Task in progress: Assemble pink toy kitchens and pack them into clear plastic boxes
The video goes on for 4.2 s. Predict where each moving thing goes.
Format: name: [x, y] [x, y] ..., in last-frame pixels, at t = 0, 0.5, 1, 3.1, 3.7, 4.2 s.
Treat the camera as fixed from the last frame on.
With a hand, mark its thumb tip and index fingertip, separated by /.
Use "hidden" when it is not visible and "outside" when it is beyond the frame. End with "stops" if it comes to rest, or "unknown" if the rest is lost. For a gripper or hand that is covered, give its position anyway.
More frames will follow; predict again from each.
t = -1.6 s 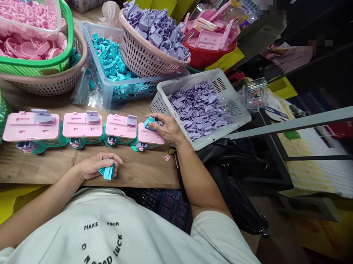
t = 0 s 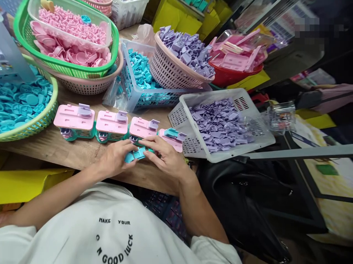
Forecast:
teal plastic toy shelf: [140, 153] [145, 118] [144, 121] hidden hidden hidden
teal plastic toy shelf: hidden hidden hidden hidden [38, 98] [59, 111]
left hand: [137, 157]/[137, 154] [145, 115]/[142, 111] [150, 117]/[146, 113] [103, 121]/[103, 116] [32, 88]/[39, 93] [60, 116]/[60, 111]
right hand: [146, 151]/[138, 143] [148, 122]/[144, 116] [145, 123]/[146, 121] [106, 118]/[108, 116] [39, 94]/[48, 90] [61, 112]/[64, 115]

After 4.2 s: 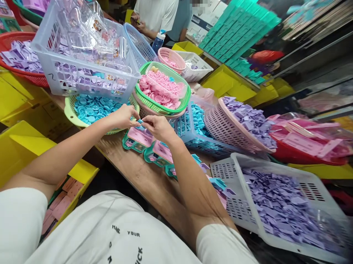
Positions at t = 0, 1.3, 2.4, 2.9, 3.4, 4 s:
left hand: [140, 126]/[138, 122] [162, 100]/[162, 97] [152, 71]/[157, 75] [149, 74]/[161, 75] [162, 88]/[167, 84] [159, 84]/[168, 82]
right hand: [141, 124]/[139, 125] [163, 98]/[159, 98] [161, 88]/[162, 88] [154, 89]/[151, 85] [162, 80]/[163, 92] [164, 79]/[157, 87]

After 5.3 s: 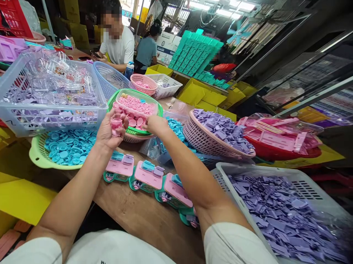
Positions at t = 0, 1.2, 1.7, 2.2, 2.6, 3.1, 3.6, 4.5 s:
pink oval toy sink: hidden [163, 209] [163, 209] [163, 209] [164, 210] [167, 216] [172, 222] [172, 220]
tiny pink toy faucet: hidden hidden hidden hidden hidden [200, 234] [176, 218] [183, 224]
tiny pink toy faucet: hidden [180, 225] [197, 233] stops
left hand: [117, 109]/[119, 116] [158, 219]/[168, 198] [139, 205]/[145, 204] [150, 212]/[173, 220] [162, 215]/[169, 213] [168, 223]/[171, 223] [179, 226]/[177, 214] [174, 220]/[168, 221]
right hand: [143, 126]/[146, 126] [172, 230]/[170, 213] [195, 238]/[189, 233] [222, 231]/[211, 223] [207, 247]/[200, 230] [203, 238]/[193, 228] [181, 225]/[173, 219] [187, 232]/[184, 229]

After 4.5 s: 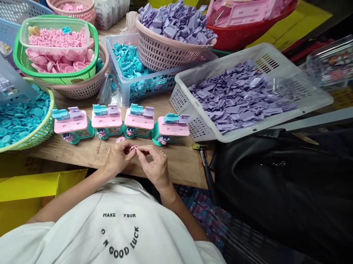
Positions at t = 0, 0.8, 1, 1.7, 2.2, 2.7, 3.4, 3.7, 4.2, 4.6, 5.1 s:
pink oval toy sink: [133, 150] [143, 148] [146, 147] [168, 128] [171, 128] stops
pink oval toy sink: hidden hidden hidden hidden hidden [125, 148] [120, 148] [116, 150] [120, 149] [123, 150] [124, 144]
tiny pink toy faucet: [134, 147] [137, 148] [145, 144] [169, 122] hidden hidden hidden hidden hidden hidden hidden
tiny pink toy faucet: [145, 147] [145, 147] [145, 147] [145, 147] [145, 147] [145, 147] [145, 147] [135, 154] [127, 148] [123, 147] [124, 147]
left hand: [134, 149]/[133, 152] [132, 151]/[133, 153] [146, 145]/[144, 149] [157, 137]/[169, 129] [133, 142]/[137, 139] [126, 151]/[124, 144] [121, 146]/[121, 146] [122, 146]/[118, 147] [126, 146]/[125, 143] [125, 149]/[127, 147] [124, 150]/[129, 147]
right hand: [138, 151]/[135, 150] [139, 151]/[134, 156] [146, 156]/[145, 148] [170, 130]/[165, 131] [156, 149]/[153, 148] [147, 153]/[147, 156] [140, 147]/[139, 148] [138, 154]/[138, 157] [132, 150]/[133, 150] [130, 149]/[135, 150] [131, 149]/[132, 153]

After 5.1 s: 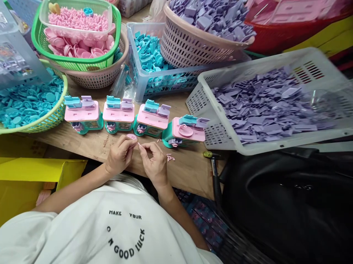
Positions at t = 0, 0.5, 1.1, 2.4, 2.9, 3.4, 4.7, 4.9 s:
pink oval toy sink: [134, 140] [137, 133] [145, 119] hidden [150, 113] stops
tiny pink toy faucet: [138, 144] [140, 126] hidden hidden hidden hidden hidden hidden
left hand: [133, 146]/[138, 144] [140, 126]/[137, 128] [135, 124]/[145, 118] [144, 119]/[145, 122] [122, 147]/[131, 142] [120, 146]/[124, 144] [125, 154]/[128, 150] [122, 153]/[121, 154]
right hand: [141, 146]/[141, 151] [134, 141]/[136, 134] [149, 122]/[145, 118] [147, 120]/[146, 119] [161, 148]/[153, 141] [153, 150]/[151, 152] [150, 151]/[150, 152] [147, 154]/[149, 157]

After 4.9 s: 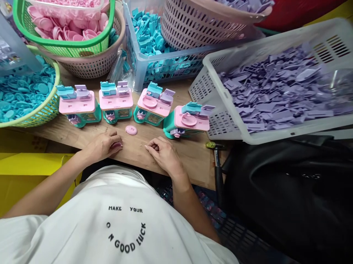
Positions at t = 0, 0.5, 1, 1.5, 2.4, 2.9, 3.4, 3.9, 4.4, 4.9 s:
pink oval toy sink: [117, 145] [130, 143] [130, 143] [129, 142] [124, 141] [121, 141] [106, 108] stops
tiny pink toy faucet: [146, 145] [131, 139] [130, 138] [130, 138] [125, 137] [122, 136] [104, 102] hidden hidden hidden
left hand: [120, 146]/[119, 147] [131, 140]/[127, 142] [131, 139]/[127, 144] [131, 138]/[126, 143] [129, 140]/[129, 145] [126, 136]/[122, 139] [99, 117]/[107, 109] [102, 114]/[108, 110] [103, 115]/[110, 109] [99, 115]/[107, 105]
right hand: [147, 146]/[149, 150] [135, 141]/[135, 144] [135, 141]/[135, 145] [134, 141]/[135, 146] [132, 138]/[133, 144] [122, 148]/[122, 145] [107, 107]/[110, 111] stops

